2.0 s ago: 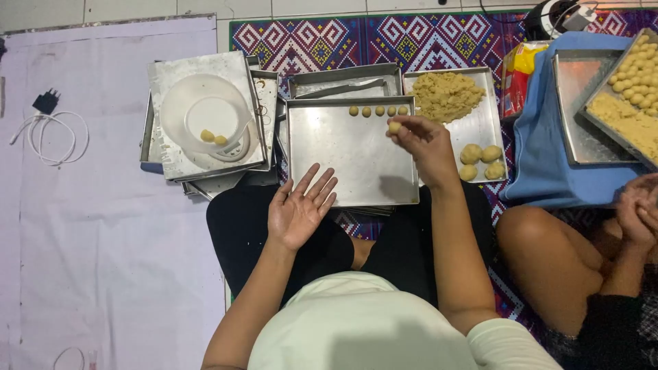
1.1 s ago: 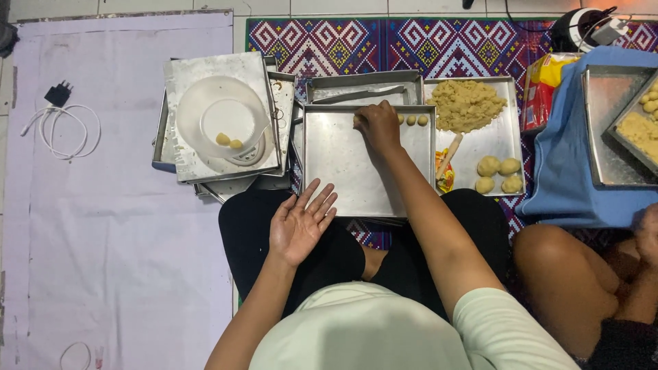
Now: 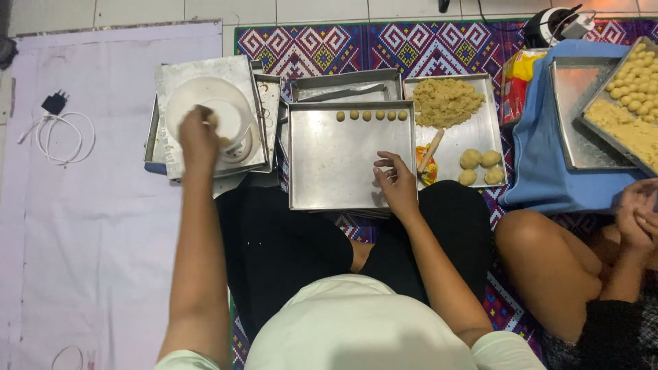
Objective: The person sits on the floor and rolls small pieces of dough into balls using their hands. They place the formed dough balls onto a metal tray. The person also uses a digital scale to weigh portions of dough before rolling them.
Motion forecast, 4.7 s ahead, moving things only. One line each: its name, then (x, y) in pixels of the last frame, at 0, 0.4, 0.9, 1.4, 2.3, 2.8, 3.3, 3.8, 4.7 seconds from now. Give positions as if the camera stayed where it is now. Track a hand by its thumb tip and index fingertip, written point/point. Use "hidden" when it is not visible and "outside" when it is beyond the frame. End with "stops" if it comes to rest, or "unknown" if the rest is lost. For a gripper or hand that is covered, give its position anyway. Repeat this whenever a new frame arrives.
small yellow dough ball: (212, 120) hidden hidden hidden (360, 176) (361, 181) (351, 189) hidden hidden
left hand: (213, 124)/(211, 113) (341, 186)/(338, 170) (347, 188)/(345, 179) (345, 191)/(342, 185) (323, 178)/(343, 173) (318, 180)/(334, 171) (323, 181)/(342, 171) (328, 175)/(356, 163) (329, 171)/(353, 163)
right hand: (376, 169)/(379, 154) (336, 191)/(330, 173) (345, 189)/(338, 185) (345, 193)/(339, 189) (355, 182)/(357, 163) (358, 177)/(357, 170) (343, 189)/(342, 178) (332, 205)/(325, 205) (332, 207)/(327, 203)

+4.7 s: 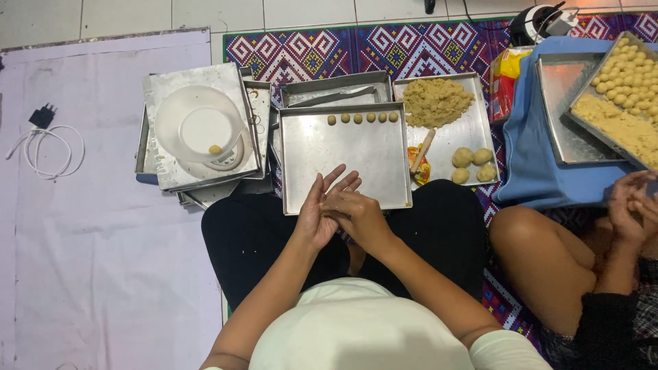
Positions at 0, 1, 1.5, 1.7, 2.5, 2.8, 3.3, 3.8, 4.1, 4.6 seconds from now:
left hand: (319, 174)/(344, 166) (321, 175)/(345, 168) (312, 180)/(329, 170) (303, 176)/(333, 166) (307, 178)/(339, 166) (304, 179)/(339, 167) (311, 175)/(335, 158) (302, 178)/(332, 162) stops
right hand: (323, 210)/(318, 206) (326, 208)/(324, 198) (463, 97)/(460, 81) (417, 130)/(410, 129) (317, 217)/(311, 214) (316, 220)/(311, 213) (320, 211)/(313, 208) (319, 216)/(315, 204) (318, 221)/(312, 208) (316, 224)/(312, 214)

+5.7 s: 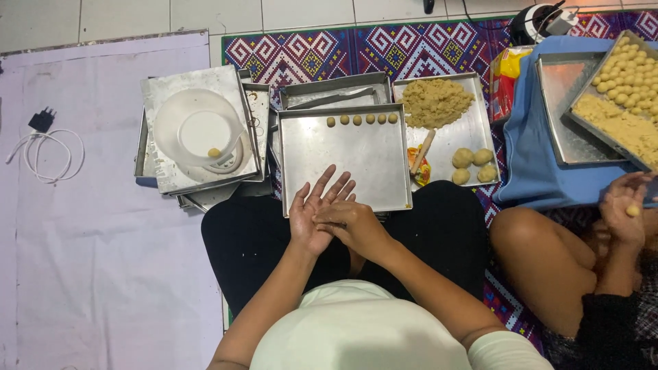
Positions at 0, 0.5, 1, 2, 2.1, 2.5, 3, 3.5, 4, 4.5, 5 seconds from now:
left hand: (305, 185)/(332, 168) (303, 184)/(331, 167) (305, 184)/(335, 168) (306, 191)/(331, 168) (300, 216)/(307, 180) (301, 223)/(309, 178) (323, 182)/(367, 174) (335, 181)/(372, 177) (326, 179)/(364, 170) (330, 182)/(372, 177) (320, 178)/(362, 171)
right hand: (318, 227)/(312, 222) (315, 229)/(309, 225) (317, 226)/(310, 222) (287, 269)/(264, 214) (288, 249)/(272, 191) (282, 271)/(261, 212) (279, 262)/(264, 199) (279, 268)/(260, 202) (284, 284)/(259, 221) (285, 268)/(268, 207) (285, 247)/(275, 184)

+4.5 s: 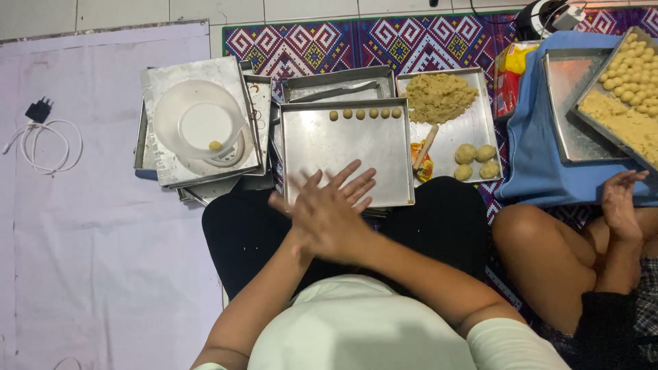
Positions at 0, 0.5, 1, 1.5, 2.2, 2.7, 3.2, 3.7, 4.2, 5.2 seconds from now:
small yellow dough ball: hidden hidden hidden (319, 184) (332, 112) (321, 112) stops
left hand: (332, 175)/(375, 170) (323, 171)/(365, 164) (324, 170)/(370, 165) (305, 148)/(343, 129) (283, 188)/(308, 174) (269, 205)/(290, 189) (254, 187)/(283, 171) (243, 197)/(276, 175) (244, 213)/(277, 186) (255, 185)/(275, 167)
right hand: (287, 261)/(269, 199) (287, 240)/(277, 176) (282, 251)/(265, 188) (322, 199)/(320, 175) (331, 126)/(334, 114) (321, 121)/(322, 105) (414, 162)/(393, 155) (445, 163)/(421, 152) (490, 179)/(474, 160) (421, 156)/(407, 145)

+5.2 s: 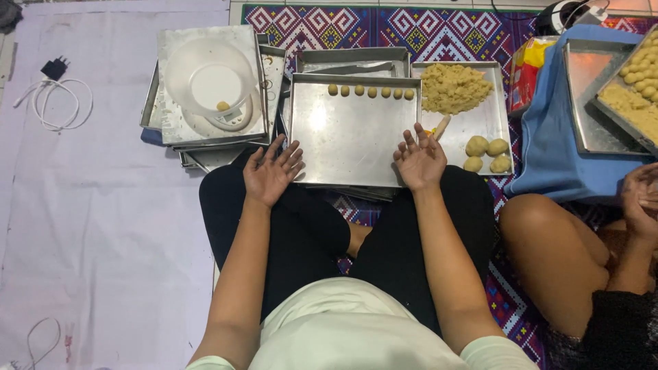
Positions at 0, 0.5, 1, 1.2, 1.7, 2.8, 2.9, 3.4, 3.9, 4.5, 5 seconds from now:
left hand: (260, 149)/(282, 135) (261, 150)/(282, 137) (262, 150)/(283, 137) (268, 144)/(281, 130) (230, 106)/(222, 97) (349, 183)/(350, 186) (352, 186)/(352, 191) (326, 170)/(362, 160) (324, 176)/(357, 163) (351, 164)/(391, 165) (346, 135)/(385, 138)
right hand: (431, 136)/(417, 126) (432, 138)/(421, 129) (431, 138)/(419, 128) (431, 138)/(418, 127) (428, 138)/(415, 128) (344, 194)/(345, 181) (348, 197)/(349, 186) (320, 218)/(321, 208) (325, 222)/(321, 217) (304, 199)/(302, 148) (283, 208)/(273, 150)

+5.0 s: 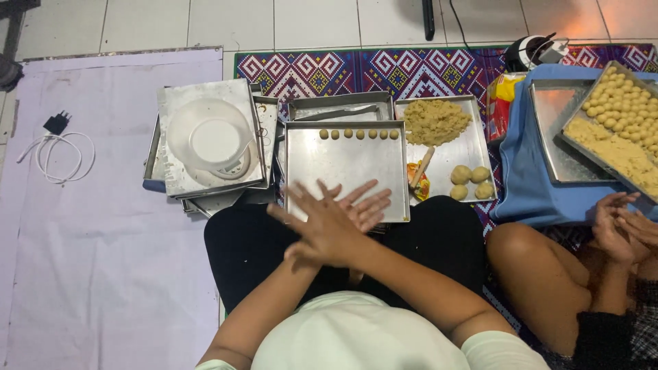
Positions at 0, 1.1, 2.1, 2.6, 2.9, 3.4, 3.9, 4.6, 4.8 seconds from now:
small yellow dough ball: hidden hidden hidden hidden hidden hidden (311, 187) (321, 157) (315, 135)
left hand: (339, 180)/(374, 177) (334, 176)/(373, 174) (322, 176)/(366, 167) (326, 175)/(367, 169) (328, 178)/(367, 169) (327, 176)/(367, 171) (299, 156)/(332, 139) (295, 198)/(312, 190) (290, 204)/(304, 195)
right hand: (285, 257)/(272, 202) (285, 230)/(276, 173) (292, 263)/(270, 201) (288, 247)/(274, 190) (291, 263)/(270, 204) (287, 238)/(272, 182) (323, 195)/(323, 175) (321, 167)/(322, 156) (316, 141)/(320, 132)

